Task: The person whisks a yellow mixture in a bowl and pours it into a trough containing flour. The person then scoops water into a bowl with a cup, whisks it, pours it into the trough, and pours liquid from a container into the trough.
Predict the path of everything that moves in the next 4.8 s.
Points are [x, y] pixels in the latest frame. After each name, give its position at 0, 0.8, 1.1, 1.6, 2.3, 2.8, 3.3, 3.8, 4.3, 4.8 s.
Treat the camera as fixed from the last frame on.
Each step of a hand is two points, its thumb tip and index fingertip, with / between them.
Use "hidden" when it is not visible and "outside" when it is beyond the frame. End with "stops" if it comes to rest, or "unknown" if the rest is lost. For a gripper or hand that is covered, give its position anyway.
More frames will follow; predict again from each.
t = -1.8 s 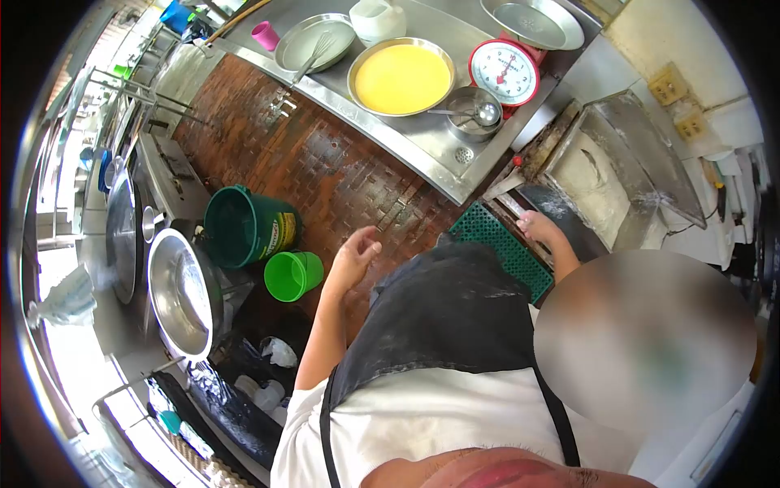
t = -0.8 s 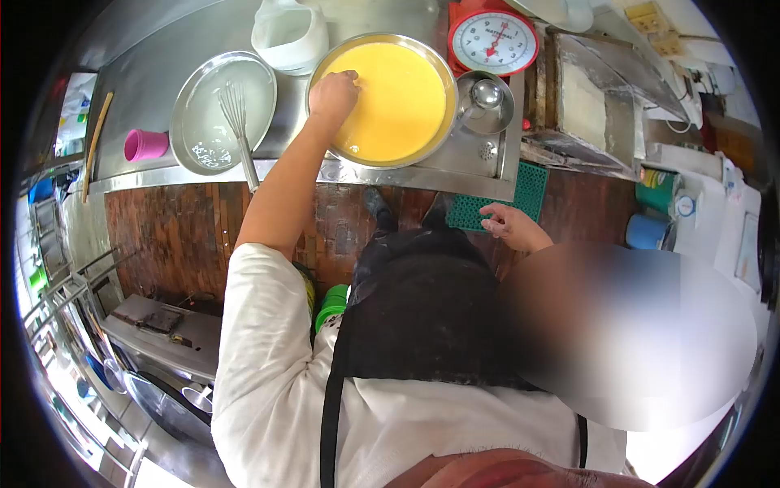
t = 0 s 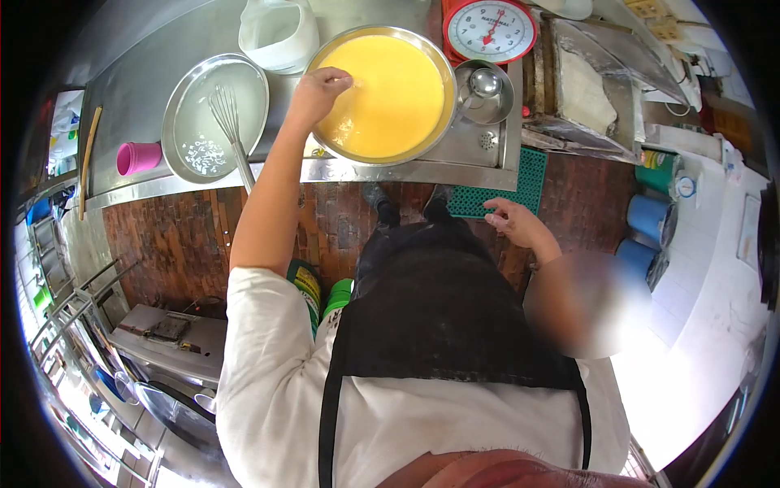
left hand: [349, 80]/[346, 79] [349, 84]/[344, 81] [359, 89]/[354, 81] [428, 87]/[421, 82] [411, 98]/[402, 85] [404, 93]/[398, 90] [354, 103]/[345, 99] [380, 97]/[376, 86] [383, 84]/[380, 91] [374, 77]/[376, 88]
right hand: [490, 217]/[488, 205] [494, 214]/[493, 203] [496, 218]/[495, 206] [501, 218]/[500, 206] [513, 225]/[513, 213] [510, 224]/[509, 213] [506, 217]/[507, 206] [498, 216]/[498, 205] [508, 220]/[506, 208] [507, 216]/[507, 205]

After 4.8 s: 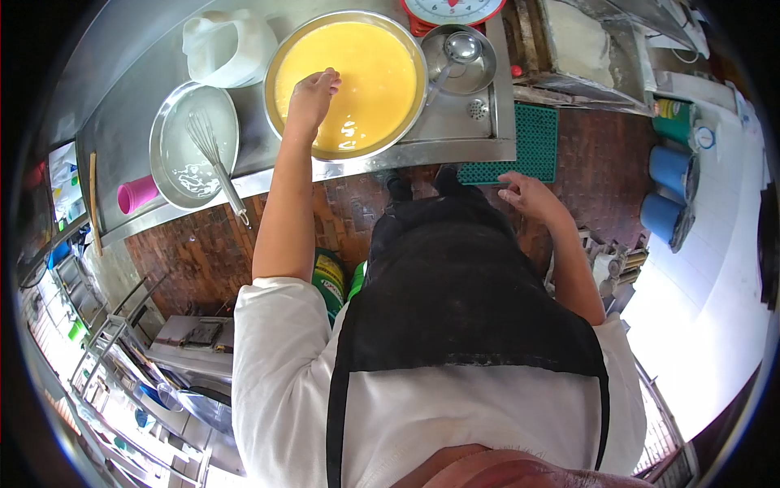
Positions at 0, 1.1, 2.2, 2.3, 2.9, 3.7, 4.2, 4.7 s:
left hand: [330, 71]/[338, 80] [312, 64]/[348, 64] [299, 62]/[344, 48] [296, 57]/[344, 49] [355, 58]/[393, 60] [370, 69]/[367, 66] [375, 74]/[393, 71] [353, 72]/[366, 75]
right hand: [504, 193]/[503, 179] [505, 198]/[506, 185] [507, 201]/[509, 188] stops

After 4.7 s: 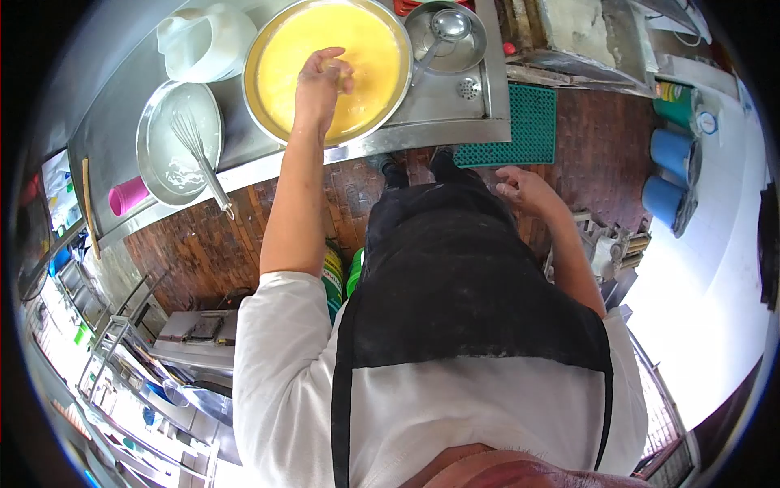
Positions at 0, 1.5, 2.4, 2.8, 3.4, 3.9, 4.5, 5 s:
large steel mixing bowl: [328, 71] [328, 71] [334, 68] [327, 70] [347, 80] [531, 83] [582, 76] [582, 61]
metal wire whisk: [202, 162] [201, 153] [351, 93] [346, 108] [451, 140] [681, 158] [681, 124] [679, 106]
left hand: [330, 56]/[345, 58] [295, 121]/[283, 102] [303, 130]/[307, 120] [302, 139]/[299, 129] [329, 173]/[321, 155] [529, 174]/[516, 148] [581, 126]/[575, 115] [590, 115]/[587, 108]
right hand: [501, 187]/[501, 174] [262, 156]/[244, 127] [412, 117]/[409, 90] [407, 120]/[397, 95] [496, 146]/[479, 114] [660, 152]/[650, 125] [664, 132]/[658, 121] [660, 112]/[653, 96]

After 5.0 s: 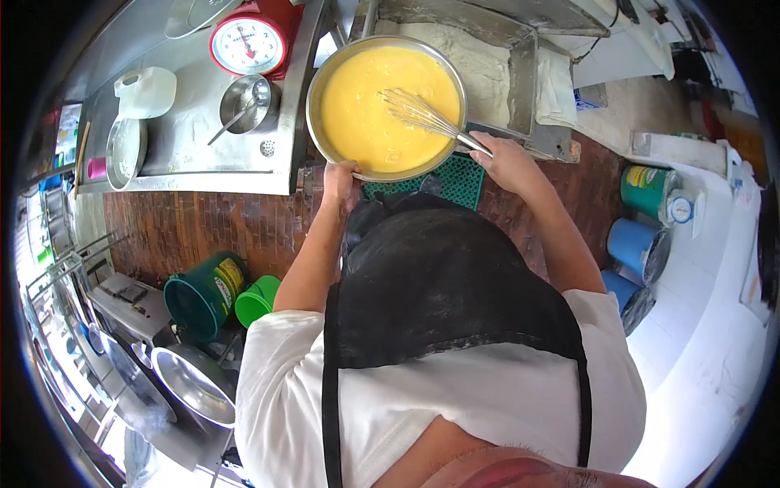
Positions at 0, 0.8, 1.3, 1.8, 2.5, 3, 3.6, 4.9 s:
metal wire whisk: [439, 124] [397, 120] stops
right hand: [475, 154]/[476, 135] [418, 69]/[421, 67] [411, 73]/[389, 77] [414, 65]/[390, 70] [415, 72]/[410, 73] [399, 90]/[388, 88] [411, 75]/[401, 57] [414, 106]/[400, 88]

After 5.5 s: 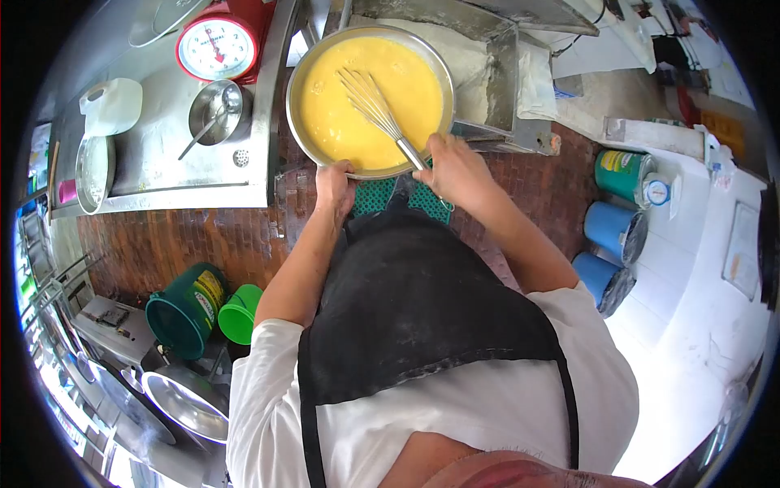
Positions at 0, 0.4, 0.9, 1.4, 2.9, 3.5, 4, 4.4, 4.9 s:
large steel mixing bowl: [370, 102] [371, 99] [373, 98] [371, 99] [390, 67] [392, 59] [395, 53] [387, 51] [387, 44]
metal wire whisk: [391, 129] [428, 117] [428, 122] [462, 127] [596, 119] [595, 115] [589, 115] stops
left hand: [351, 163]/[351, 157] [350, 159]/[351, 149] [350, 160]/[349, 147] [347, 158]/[344, 144] [378, 129]/[363, 117] [381, 119]/[343, 98] [383, 116]/[348, 93] [371, 113]/[336, 87] [370, 109]/[334, 81]
right hand: [421, 167]/[438, 149] [467, 158]/[468, 140] [453, 154]/[457, 135] [468, 164]/[465, 143] [554, 149]/[550, 138] [554, 147]/[551, 138] [550, 148]/[546, 139] stops

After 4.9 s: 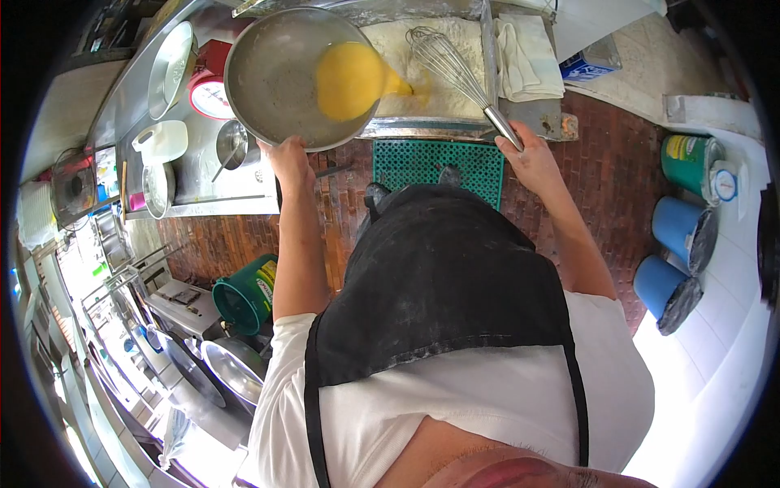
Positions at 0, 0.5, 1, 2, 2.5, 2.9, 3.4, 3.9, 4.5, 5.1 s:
large steel mixing bowl: [302, 79] [301, 74] [308, 70] [336, 77] [230, 176] [208, 305] [219, 319] [243, 316] [261, 315] [264, 310]
metal wire whisk: [469, 88] [469, 88] [470, 89] [432, 89] [223, 208] [224, 315] [230, 331] [250, 325] [266, 323] [271, 317]
pink plastic cup: [135, 201] [135, 201] [135, 201] [135, 201] [135, 201] [135, 201] [135, 201] [146, 276] [247, 295] [221, 312]
left hand: [297, 139]/[269, 124] [298, 133]/[260, 118] [297, 128]/[261, 110] [342, 130]/[323, 114] [264, 231]/[259, 220] [233, 317]/[231, 312] [233, 332]/[233, 328] [252, 326]/[250, 325] [266, 325]/[265, 324] [273, 321]/[274, 317]
right hand: [499, 138]/[508, 127] [499, 138]/[508, 126] [499, 138]/[508, 127] [474, 139]/[484, 122] [265, 232]/[249, 196] [197, 319]/[183, 313] [141, 241]/[130, 226] [144, 274]/[142, 268] [245, 296]/[247, 290] [224, 308]/[223, 306]

